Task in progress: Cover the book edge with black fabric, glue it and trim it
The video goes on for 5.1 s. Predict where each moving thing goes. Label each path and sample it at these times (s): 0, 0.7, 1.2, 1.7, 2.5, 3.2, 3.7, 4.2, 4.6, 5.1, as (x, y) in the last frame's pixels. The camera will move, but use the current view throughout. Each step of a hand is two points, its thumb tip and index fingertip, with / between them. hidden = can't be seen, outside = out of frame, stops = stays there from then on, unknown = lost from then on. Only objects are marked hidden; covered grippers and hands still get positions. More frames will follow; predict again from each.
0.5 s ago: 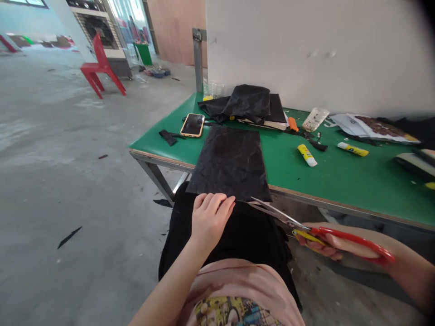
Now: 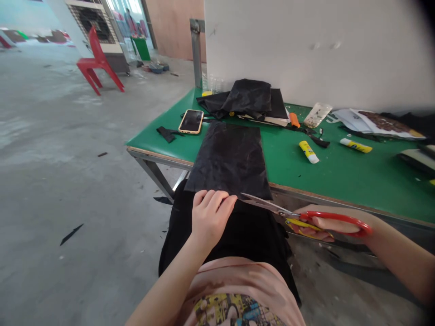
scissors with red and yellow handles: (295, 216) (284, 212) (285, 211) (284, 210) (289, 219) (297, 214) (283, 210) (278, 208) stops
left hand: (231, 201)/(236, 199) (231, 201)/(236, 200) (230, 202)/(236, 200) (229, 211)/(232, 211) (231, 215)/(230, 218) (238, 202)/(239, 218) (237, 202)/(241, 211) (238, 206)/(241, 214) stops
right hand: (315, 223)/(301, 234) (299, 216)/(295, 228) (296, 220)/(296, 226) (293, 221)/(300, 225) (323, 238)/(288, 235) (325, 220)/(299, 230) (311, 213)/(290, 227) (301, 211)/(286, 226) (296, 211)/(296, 225) (295, 215)/(297, 223)

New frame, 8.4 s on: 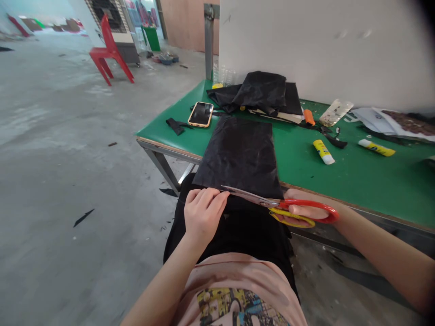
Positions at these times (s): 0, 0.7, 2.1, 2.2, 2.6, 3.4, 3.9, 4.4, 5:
scissors with red and yellow handles: (275, 205) (275, 207) (261, 214) (261, 214) (260, 214) (258, 214) (257, 215) (256, 216) (265, 211)
left hand: (223, 197)/(229, 195) (218, 208)/(221, 208) (228, 226)/(230, 230) (228, 226)/(230, 230) (228, 226)/(230, 230) (229, 227)/(232, 231) (229, 227)/(232, 230) (229, 226)/(232, 229) (216, 227)/(219, 228)
right hand: (289, 209)/(289, 225) (283, 218)/(299, 220) (287, 216)/(267, 232) (284, 215)/(266, 233) (281, 211)/(263, 235) (273, 213)/(261, 231) (269, 216)/(260, 231) (272, 222)/(253, 231) unknown

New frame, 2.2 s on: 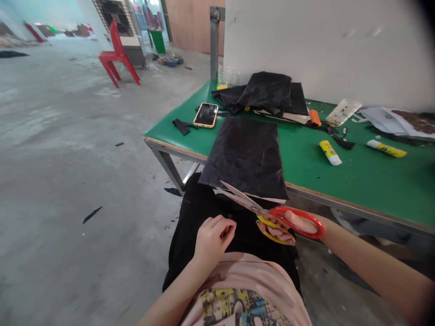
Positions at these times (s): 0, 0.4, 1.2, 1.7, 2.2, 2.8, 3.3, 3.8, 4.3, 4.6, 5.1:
scissors with red and yellow handles: (266, 214) (265, 214) (263, 214) (262, 215) (262, 216) (271, 211) (279, 206) (268, 202) (264, 200) stops
left hand: (232, 225)/(235, 230) (232, 226)/(235, 230) (234, 227)/(236, 231) (234, 227)/(237, 230) (233, 225)/(237, 228) (221, 226)/(224, 227) (222, 223)/(225, 223) stops
right hand: (290, 215)/(271, 233) (286, 211)/(268, 235) (278, 213)/(266, 231) (274, 216)/(265, 231) (277, 222)/(258, 231) unknown

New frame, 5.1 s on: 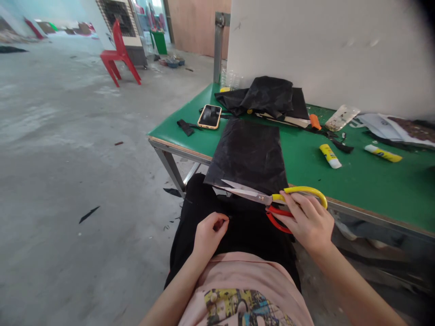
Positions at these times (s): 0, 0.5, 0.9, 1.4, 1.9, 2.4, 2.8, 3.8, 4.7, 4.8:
scissors with red and yellow handles: (270, 200) (270, 201) (271, 201) (273, 202) (283, 203) (284, 203) (280, 201) (271, 195) stops
right hand: (280, 207)/(283, 192) (280, 208)/(283, 192) (283, 208)/(285, 193) (283, 207)/(284, 189) (293, 210)/(298, 192) (295, 208)/(298, 192) (290, 206)/(292, 189) (282, 201)/(284, 184) (284, 202)/(283, 187) (284, 202)/(283, 189)

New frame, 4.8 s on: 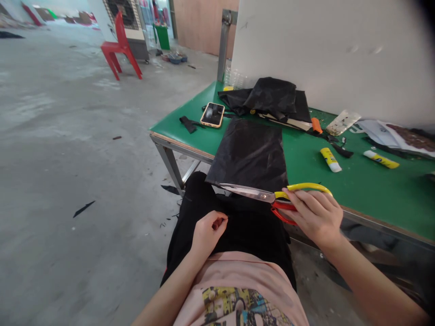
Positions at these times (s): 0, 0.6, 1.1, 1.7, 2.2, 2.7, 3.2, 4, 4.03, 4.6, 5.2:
scissors with red and yellow handles: (273, 197) (274, 197) (283, 199) (271, 194) (266, 191) (263, 191) (263, 191) (269, 197) (270, 197) (322, 189) (279, 192)
left hand: (224, 221)/(227, 221) (224, 221)/(227, 221) (224, 221)/(227, 222) (223, 221)/(226, 221) (222, 220)/(224, 221) (221, 219)/(224, 221) (222, 220)/(225, 221) (222, 220)/(225, 221) (221, 220)/(224, 221) (204, 198)/(205, 192) (211, 186)/(213, 184)
right hand: (286, 203)/(286, 190) (284, 203)/(287, 189) (285, 208)/(299, 196) (274, 203)/(290, 191) (270, 200)/(286, 189) (268, 198)/(284, 189) (271, 197)/(286, 195) (270, 204)/(289, 192) (271, 204)/(290, 193) (307, 199)/(324, 194) (284, 201)/(296, 189)

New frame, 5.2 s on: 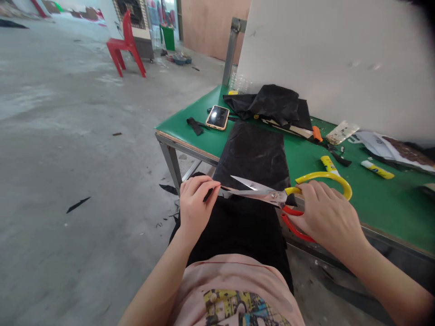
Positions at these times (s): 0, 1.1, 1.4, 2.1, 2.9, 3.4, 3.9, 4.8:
scissors with red and yellow handles: (283, 197) (259, 193) (251, 192) (245, 189) (250, 188) (316, 183) (376, 213) (299, 252)
left hand: (217, 188)/(219, 185) (217, 193)/(222, 191) (217, 194)/(221, 191) (218, 195)/(223, 191) (217, 199)/(223, 197) (174, 206)/(176, 202) (152, 197)/(154, 194) (198, 196)/(201, 188)
right hand: (287, 205)/(299, 194) (264, 203)/(274, 189) (258, 203)/(264, 187) (252, 196)/(260, 186) (256, 193)/(271, 192) (300, 191)/(307, 195) (355, 222)/(338, 211) (313, 268)/(294, 269)

